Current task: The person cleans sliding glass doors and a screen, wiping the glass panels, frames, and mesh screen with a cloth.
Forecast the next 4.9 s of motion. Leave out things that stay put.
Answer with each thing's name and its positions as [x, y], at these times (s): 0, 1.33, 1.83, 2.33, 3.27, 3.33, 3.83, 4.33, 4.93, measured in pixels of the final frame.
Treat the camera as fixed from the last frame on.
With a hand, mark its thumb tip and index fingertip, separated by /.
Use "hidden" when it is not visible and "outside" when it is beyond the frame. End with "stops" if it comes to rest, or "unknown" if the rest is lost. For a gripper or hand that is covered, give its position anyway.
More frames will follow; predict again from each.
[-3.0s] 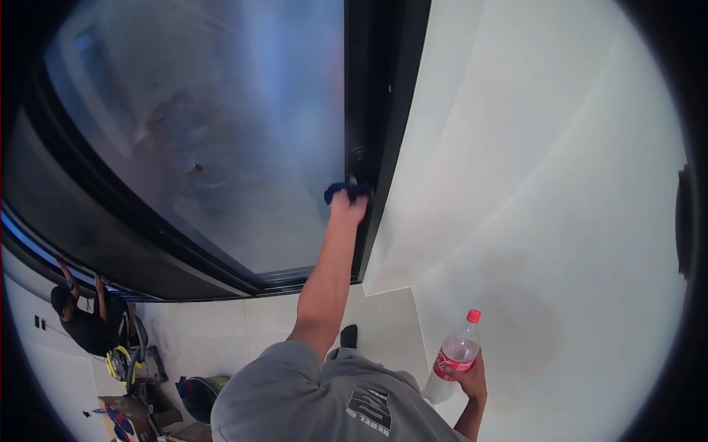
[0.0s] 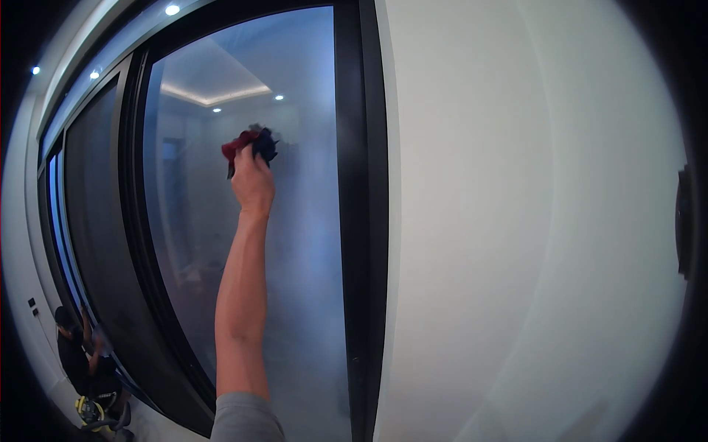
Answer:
red, blue and grey cloth: hidden hidden hidden [347, 290] [215, 319] [206, 297] [174, 243] [214, 261] [238, 330]
plastic Coca-Cola bottle with red cap: hidden hidden hidden outside [365, 398] [362, 397] [361, 405] [356, 401] [352, 412]

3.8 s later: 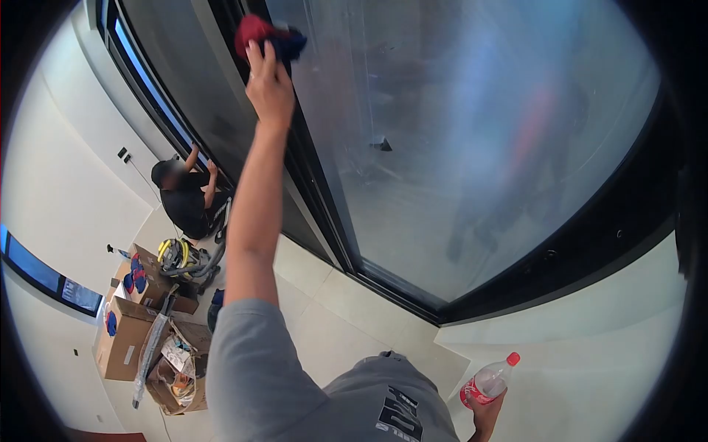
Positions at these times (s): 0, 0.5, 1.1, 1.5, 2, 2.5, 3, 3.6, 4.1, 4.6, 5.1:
red, blue and grey cloth: [269, 40] [361, 73] [383, 195] [373, 210] [327, 109] [336, 200] [290, 144] [263, 126] [218, 120] [240, 142] [178, 2]
plastic Coca-Cola bottle with red cap: [483, 387] [484, 383] [470, 404] [441, 350] [407, 298] [408, 289] stops
left hand: [274, 63]/[267, 42] [369, 91]/[361, 73] [393, 198]/[384, 192] [374, 210]/[371, 208] [333, 126]/[325, 108] [335, 209]/[333, 201] [296, 150]/[291, 140] [272, 134]/[261, 124] [221, 119]/[218, 116] [245, 145]/[245, 140] [186, 9]/[179, 3]
right hand: [469, 395]/[495, 378] [467, 396]/[495, 371] [457, 411]/[465, 403] [423, 364]/[452, 338] [390, 310]/[421, 287] [391, 303]/[420, 277] [393, 298]/[421, 273] [395, 298]/[426, 275] [399, 299]/[430, 276] [390, 298]/[420, 276] [395, 299]/[426, 273]

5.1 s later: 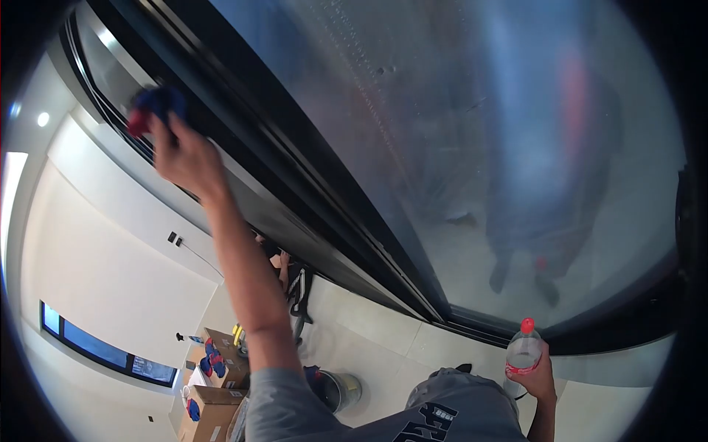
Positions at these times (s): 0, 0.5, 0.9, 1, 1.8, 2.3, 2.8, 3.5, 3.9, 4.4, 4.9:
red, blue and grey cloth: [156, 108] [153, 76] [215, 130] [241, 157] [216, 165] [388, 338] [424, 368] [422, 362] [391, 361] [382, 350] [380, 332]
plastic Coca-Cola bottle with red cap: [522, 359] [531, 358] [539, 361] [537, 358] [522, 355] [477, 352] [490, 384] [473, 401] [438, 403] [406, 387] [408, 349]
left hand: [172, 115]/[159, 107] [176, 83]/[136, 64] [242, 161]/[208, 116] [265, 187]/[235, 142] [232, 180]/[219, 161] [366, 344]/[382, 321] [404, 380]/[421, 357] [404, 358]/[424, 345] [372, 355]/[391, 344] [367, 342]/[382, 336] [383, 333]/[403, 320]
right hand: [509, 377]/[535, 340] [517, 373]/[540, 342] [527, 373]/[537, 342] [527, 366]/[544, 337] [508, 369]/[533, 334] [476, 377]/[475, 321] [495, 408]/[483, 362] [467, 408]/[467, 390] [427, 406]/[434, 389] [404, 404]/[407, 366] [411, 372]/[407, 328]

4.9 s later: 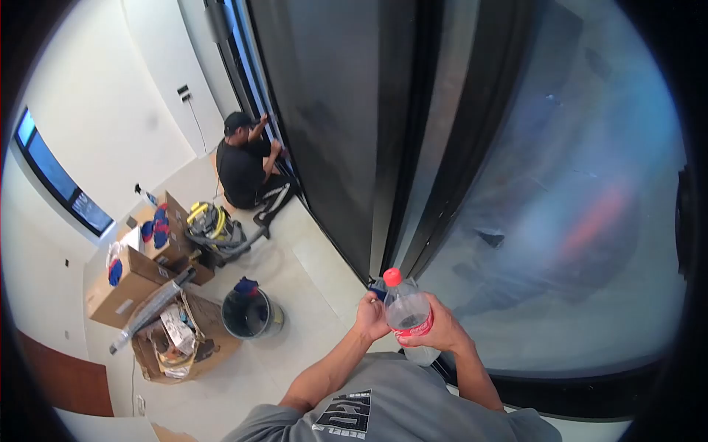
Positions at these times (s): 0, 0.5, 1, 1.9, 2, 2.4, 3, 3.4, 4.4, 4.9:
red, blue and grey cloth: [378, 287] [381, 172] outside outside outside [366, 3] outside [356, 116] outside [373, 12]
plastic Coca-Cola bottle with red cap: [410, 318] [440, 313] [442, 311] [445, 306] [442, 305] [445, 308] [442, 309] [443, 308] [446, 312] [447, 313]
left hand: [380, 289]/[405, 287] [379, 182]/[384, 177] outside outside outside [374, 19]/outside [361, 9]/outside [365, 129]/[337, 98] [385, 2]/outside [381, 40]/[375, 19]
right hand: [405, 342]/[417, 297] [434, 337]/[448, 294] [435, 332]/[448, 294] [439, 326]/[449, 291] [436, 326]/[447, 291] [438, 329]/[452, 294] [435, 330]/[450, 294] [435, 328]/[451, 293] [437, 330]/[454, 297] [438, 330]/[453, 299]

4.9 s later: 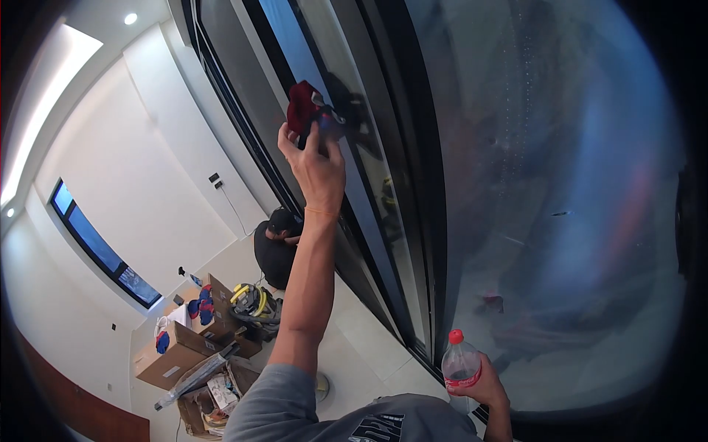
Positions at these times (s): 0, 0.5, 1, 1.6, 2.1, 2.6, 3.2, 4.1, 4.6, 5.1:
red, blue and grey cloth: [312, 113] [353, 235] [292, 107] [340, 210] [315, 158] [354, 249] [272, 78] [313, 152] [303, 135] [263, 62]
left hand: [328, 137]/[316, 119] [352, 252]/[348, 241] [303, 125]/[285, 109] [357, 215]/[333, 203] [330, 170]/[309, 162] [365, 251]/[350, 248] [279, 80]/[255, 77] [308, 147]/[299, 143] [303, 129]/[285, 124] [261, 49]/[229, 49]

